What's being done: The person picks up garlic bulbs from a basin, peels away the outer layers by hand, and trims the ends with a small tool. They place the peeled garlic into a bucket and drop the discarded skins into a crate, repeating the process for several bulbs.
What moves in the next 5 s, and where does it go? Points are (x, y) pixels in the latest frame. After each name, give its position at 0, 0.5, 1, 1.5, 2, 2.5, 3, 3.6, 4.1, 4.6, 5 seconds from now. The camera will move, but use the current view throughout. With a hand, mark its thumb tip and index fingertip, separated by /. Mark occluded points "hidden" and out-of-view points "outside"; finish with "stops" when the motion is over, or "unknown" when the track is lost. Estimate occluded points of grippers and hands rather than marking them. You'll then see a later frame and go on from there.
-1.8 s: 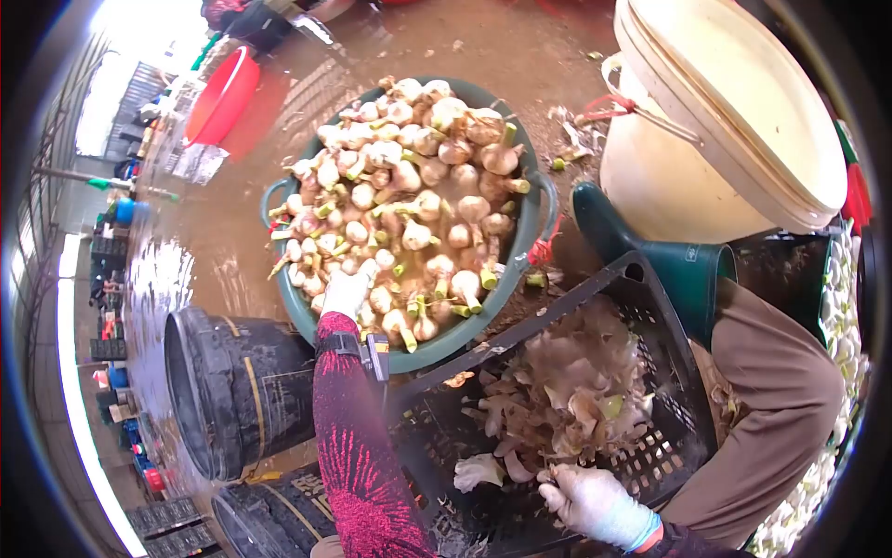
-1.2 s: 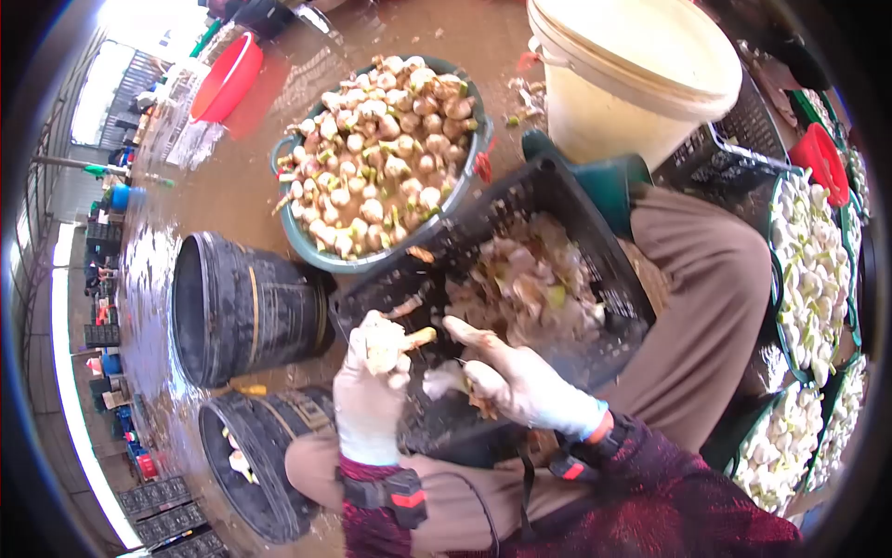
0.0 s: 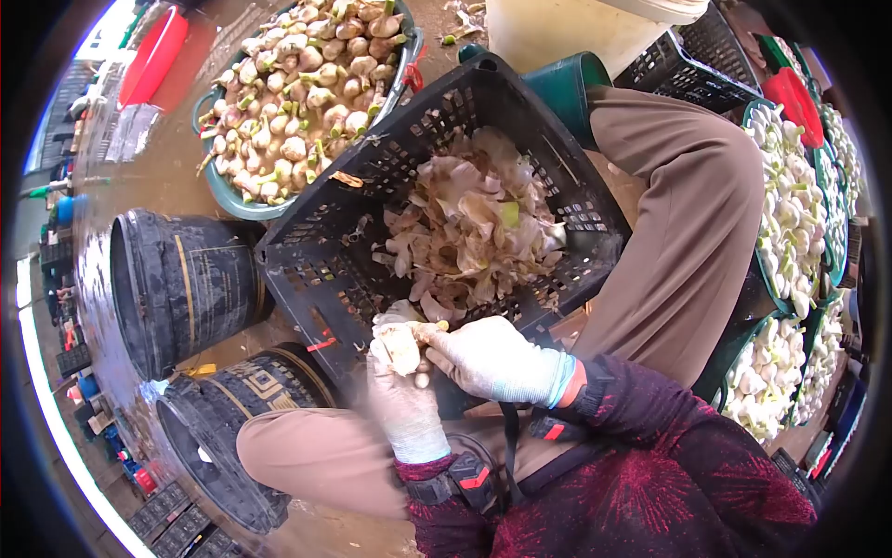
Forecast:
small dark-handled knife: (422, 345) (411, 359) (412, 361) (417, 309) (448, 256) (425, 299) (418, 314) (451, 267) (438, 294) stops
garlic bulb: (403, 346) (399, 356) (380, 373) (400, 359) (367, 372) (396, 335) (397, 332) (392, 329) (385, 326) (269, 348) hidden
left hand: (369, 344)/(391, 330) (367, 353)/(390, 337) (350, 371)/(374, 344) (396, 356)/(395, 329) (346, 385)/(348, 350) (377, 350)/(375, 323) (401, 345)/(396, 324) (384, 348)/(376, 327) (389, 341)/(387, 325) (267, 367)/(274, 345) (181, 187)/(190, 177)
right hand: (433, 358)/(424, 336) (426, 371)/(423, 349) (402, 379)/(404, 355) (399, 335)/(404, 337) (440, 268)/(450, 251) (418, 316)/(428, 302) (405, 327)/(417, 305) (426, 281)/(440, 268) (411, 315)/(416, 280) (424, 311)/(431, 298) (423, 310)/(429, 296)

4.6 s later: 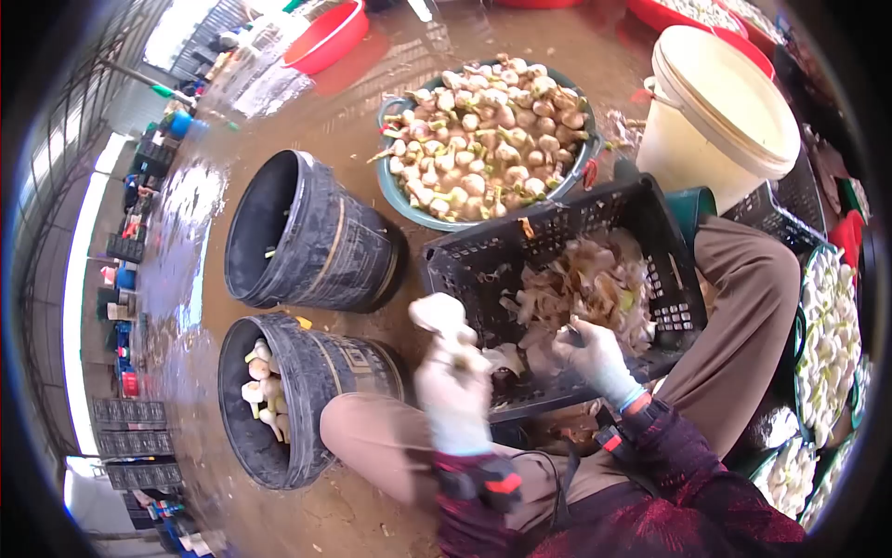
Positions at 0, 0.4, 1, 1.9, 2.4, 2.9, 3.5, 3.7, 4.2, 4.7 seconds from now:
small dark-handled knife: (573, 336) (570, 337) (560, 311) (570, 343) (566, 345) (579, 323) (568, 346) (584, 327) (591, 325) (574, 341)
garlic bulb: hidden hidden (478, 191) (537, 361) (550, 354) (537, 355) (541, 344) (544, 345) (534, 335) (548, 341)
left hand: (432, 330)/(443, 317) (400, 161)/(403, 159) (476, 180)/(483, 179) (507, 351)/(526, 347) (542, 353)/(530, 333) (528, 357)/(530, 338) (533, 344)/(534, 329) (543, 341)/(540, 327) (528, 353)/(525, 336) (548, 360)/(541, 345)
right hand: (559, 342)/(564, 336) (560, 341)/(565, 333) (562, 321)/(559, 296) (568, 353)/(568, 345) (558, 353)/(563, 351) (565, 331)/(570, 323) (559, 348)/(565, 339) (567, 328)/(557, 320) (576, 333)/(584, 308) (572, 349)/(580, 342)

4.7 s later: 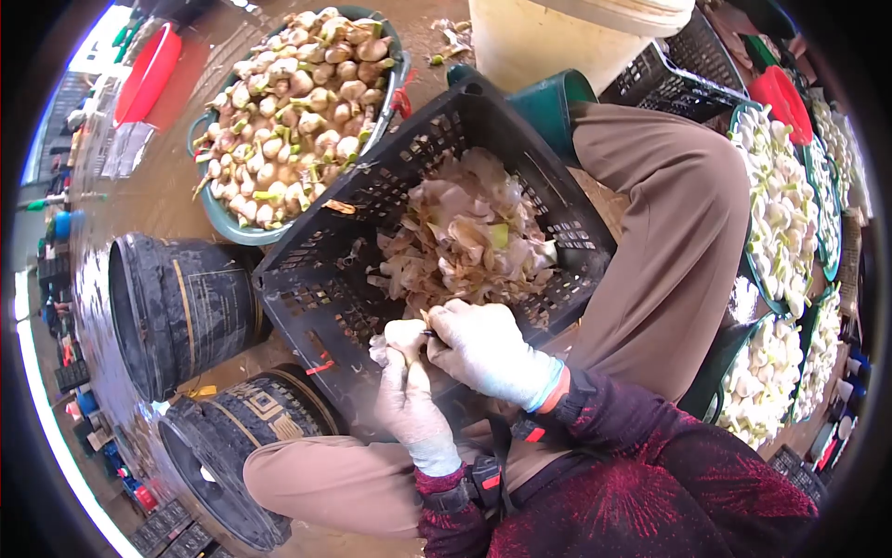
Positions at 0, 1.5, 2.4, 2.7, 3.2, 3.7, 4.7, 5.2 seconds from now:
small dark-handled knife: (431, 332) (443, 309) (434, 327) (448, 325) (452, 309) (435, 313) (420, 385) (419, 383)
garlic bulb: (406, 336) (399, 336) (395, 356) (399, 354) (153, 357) hidden hidden hidden
left hand: (412, 361)/(400, 343) (400, 356)/(402, 341) (397, 374)/(404, 377) (399, 378)/(409, 372) (163, 385)/(169, 354) (261, 197)/(257, 181) (360, 383)/(377, 361) (366, 378)/(384, 363)
right hand: (430, 344)/(439, 330) (426, 322)/(433, 305) (406, 339)/(409, 314) (420, 337)/(422, 315) (436, 318)/(435, 276) (427, 320)/(432, 307) (429, 392)/(413, 358) (425, 382)/(415, 362)

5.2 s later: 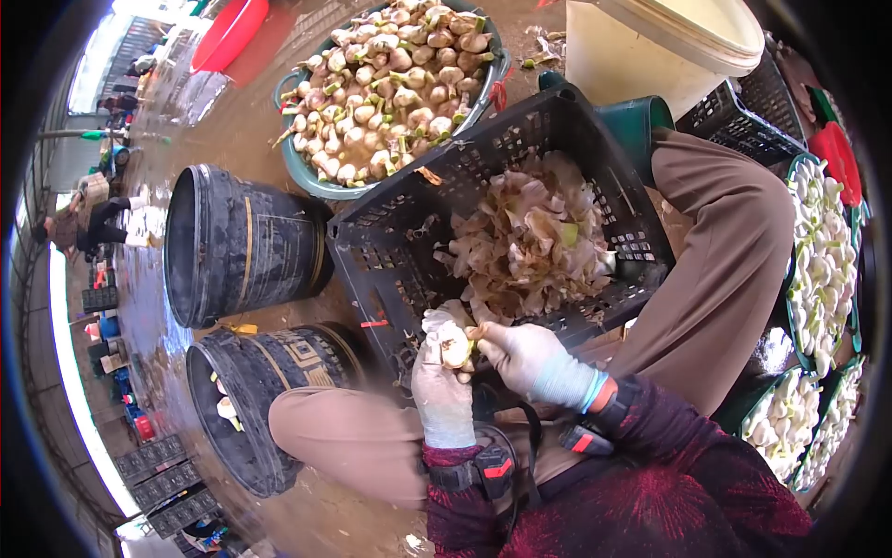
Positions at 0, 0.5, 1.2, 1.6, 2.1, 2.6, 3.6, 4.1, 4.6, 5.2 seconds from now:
small dark-handled knife: (475, 350) (499, 328) (541, 267) (488, 320) (504, 309) (503, 314) (515, 297) (523, 282) (510, 276) (499, 288)
garlic bulb: (452, 346) (468, 347) (437, 343) (453, 332) (479, 314) (454, 319) (461, 321) (245, 274) hidden hidden
left hand: (424, 338)/(443, 327) (456, 343)/(458, 315) (415, 353)/(416, 319) (448, 340)/(429, 313) (466, 326)/(461, 303) (449, 332)/(449, 313) (452, 334)/(456, 318) (253, 299)/(258, 275) (379, 157)/(370, 149) (353, 145)/(354, 145)
right hand: (482, 349)/(476, 330) (493, 344)/(491, 332) (519, 283)/(525, 269) (472, 341)/(484, 323) (497, 318)/(504, 310) (485, 324)/(499, 304) (481, 308)/(488, 285) (497, 296)/(498, 282) (494, 276)/(499, 269) (489, 293)/(504, 289)

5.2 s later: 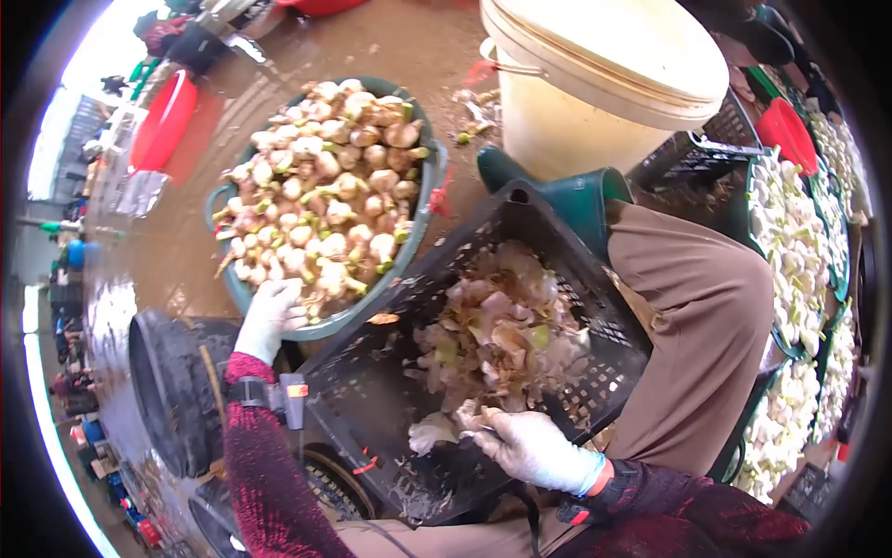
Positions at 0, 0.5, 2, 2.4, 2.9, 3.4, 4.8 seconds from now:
small dark-handled knife: (482, 431) (481, 416) hidden (494, 457) (489, 445) (484, 434) (492, 419)
garlic bulb: hidden hidden (449, 486) (461, 489) (429, 480) (452, 466) (455, 444)
left hand: (296, 289)/(296, 283) (345, 277)/(334, 276) (445, 487)/(430, 468) (459, 509)/(449, 470) (411, 501)/(411, 466) (439, 482)/(439, 454) (447, 463)/(438, 437)
right hand: (474, 440)/(487, 429) (472, 425)/(478, 412) (478, 495)/(479, 459) (476, 486)/(470, 471) (499, 420)/(498, 387) (474, 453)/(476, 441) (480, 436)/(483, 420)

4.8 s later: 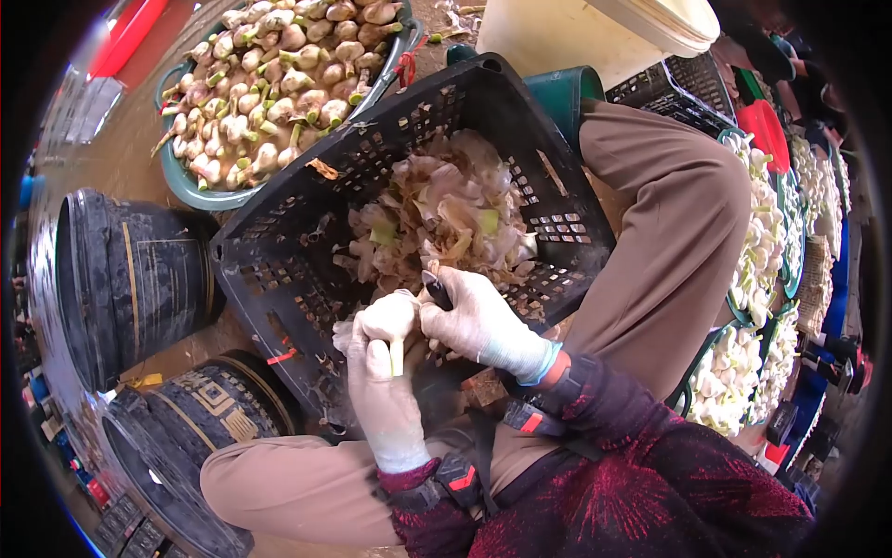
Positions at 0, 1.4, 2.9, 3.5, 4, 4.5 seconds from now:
garlic bulb: hidden hidden hidden hidden (299, 234) (361, 352)
left hand: (380, 340)/(369, 312) (378, 343)/(376, 324) (261, 106)/(253, 99) (303, 131)/(295, 119) (269, 215)/(283, 204) (351, 333)/(354, 338)
right hand: (421, 309)/(424, 294) (418, 295)/(425, 281) (414, 314)/(408, 292) (406, 294)/(412, 283) (407, 303)/(398, 237) (400, 370)/(373, 337)

